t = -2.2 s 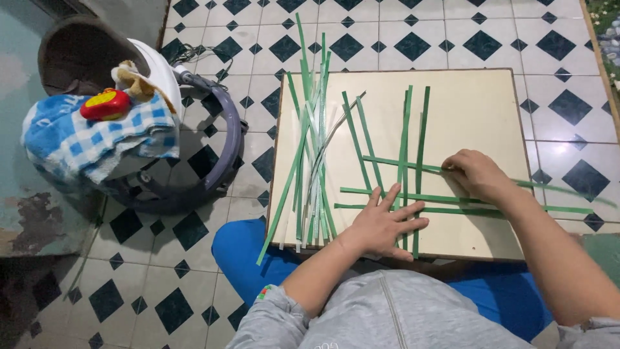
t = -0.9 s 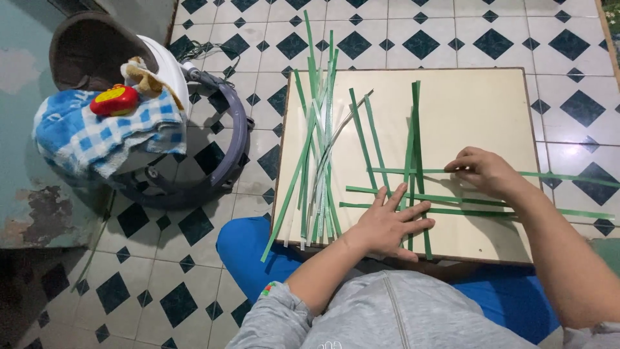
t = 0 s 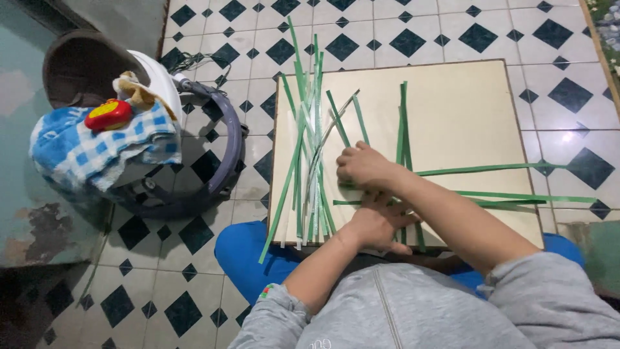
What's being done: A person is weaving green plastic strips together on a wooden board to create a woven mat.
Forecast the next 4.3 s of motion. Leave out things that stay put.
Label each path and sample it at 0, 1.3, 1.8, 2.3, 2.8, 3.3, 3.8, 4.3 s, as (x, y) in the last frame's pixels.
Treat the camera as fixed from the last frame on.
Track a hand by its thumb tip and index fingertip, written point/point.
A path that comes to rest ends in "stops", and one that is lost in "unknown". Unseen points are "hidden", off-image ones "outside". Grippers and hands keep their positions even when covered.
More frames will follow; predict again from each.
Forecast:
green plastic strip: (460, 170) (472, 186) (465, 165) stops
green plastic strip: (353, 167) (363, 165) stops
left hand: (412, 257)/(421, 217) (412, 254)/(425, 214) (411, 252)/(426, 212) (424, 255)/(405, 226) (413, 251)/(425, 213) (412, 250)/(424, 210) stops
right hand: (346, 180)/(346, 177) (436, 179)/(431, 177) (421, 175)/(413, 171) (363, 172)/(360, 170) (392, 152)/(403, 129) (414, 152)/(419, 127) (400, 155)/(402, 160) (392, 160)/(398, 165)

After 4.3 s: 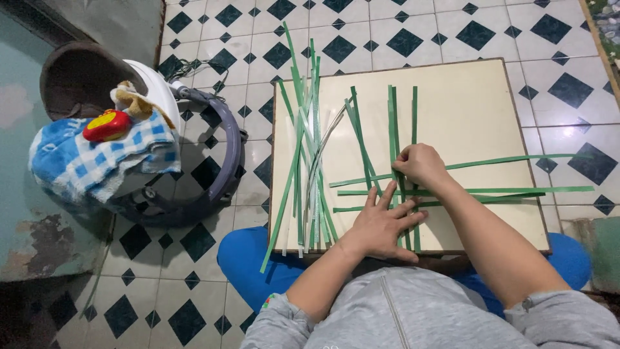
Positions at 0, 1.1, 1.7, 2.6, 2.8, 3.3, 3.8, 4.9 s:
green plastic strip: (461, 165) (465, 166) (480, 183) (495, 191) (499, 181) (499, 181) (499, 181) (481, 189)
green plastic strip: (373, 174) (373, 174) (373, 174) (373, 171) (374, 171) (383, 167) stops
left hand: (418, 262)/(425, 215) (424, 258)/(419, 210) (426, 254)/(417, 204) (420, 253)/(423, 205) (423, 252)/(425, 205) (424, 253)/(424, 207) (426, 253)/(425, 207) (430, 255)/(423, 209)
right hand: (393, 165)/(400, 170) (413, 191)/(404, 172) (421, 189)/(405, 175) (382, 172)/(375, 173) (380, 163)/(377, 163) (377, 174)/(375, 172) (401, 155)/(398, 152) (373, 171)/(363, 171)

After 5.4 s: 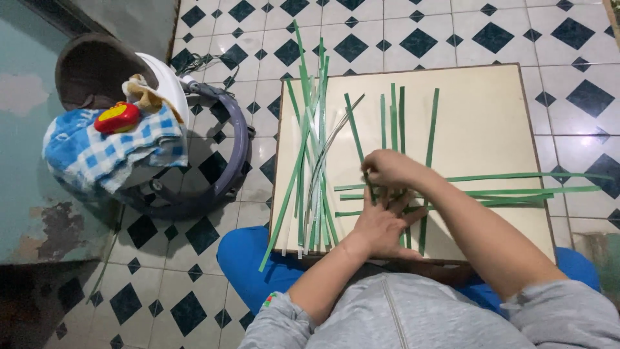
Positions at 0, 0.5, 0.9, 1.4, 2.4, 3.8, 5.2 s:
green plastic strip: (428, 172) (428, 172) (428, 172) (411, 170) stops
right hand: (370, 180)/(364, 179) (409, 186)/(403, 185) (437, 198)/(433, 181) (425, 217)/(416, 172) (422, 221)/(412, 171) (364, 185)/(359, 182) (372, 195)/(357, 177)

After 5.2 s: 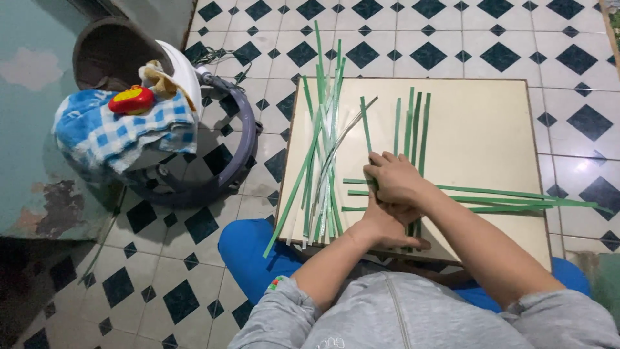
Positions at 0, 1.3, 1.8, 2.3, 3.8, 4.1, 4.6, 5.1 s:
green plastic strip: (372, 172) (374, 172) (386, 173) (392, 166) (389, 170) (390, 171) (390, 165) (390, 165)
right hand: (380, 193)/(367, 175) (376, 188)/(369, 166) (383, 188)/(380, 165) (396, 175)/(393, 155) (383, 190)/(385, 170) (382, 189)/(385, 172) (425, 221)/(420, 181) (431, 216)/(432, 198)

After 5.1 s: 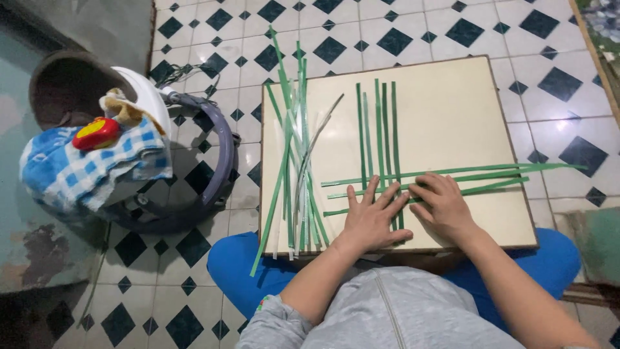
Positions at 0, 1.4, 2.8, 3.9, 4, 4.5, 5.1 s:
left hand: (414, 233)/(407, 196) (414, 231)/(402, 193) (413, 231)/(403, 192) (417, 228)/(395, 176) (417, 225)/(394, 174) (412, 216)/(392, 176) (413, 206)/(389, 179)
right hand: (412, 206)/(410, 187) (414, 208)/(418, 202) (407, 204)/(402, 181) stops

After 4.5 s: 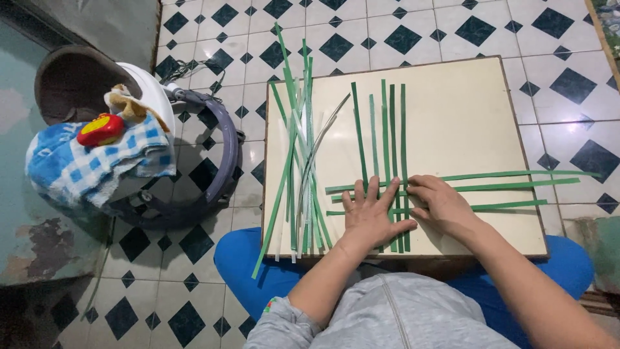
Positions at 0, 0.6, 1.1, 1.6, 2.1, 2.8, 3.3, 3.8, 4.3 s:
left hand: (418, 223)/(397, 180) (418, 213)/(394, 184) (414, 209)/(392, 185) (362, 227)/(373, 188) (355, 205)/(365, 192) (359, 208)/(366, 191) (366, 208)/(371, 192) (367, 214)/(373, 192) (398, 222)/(394, 180)

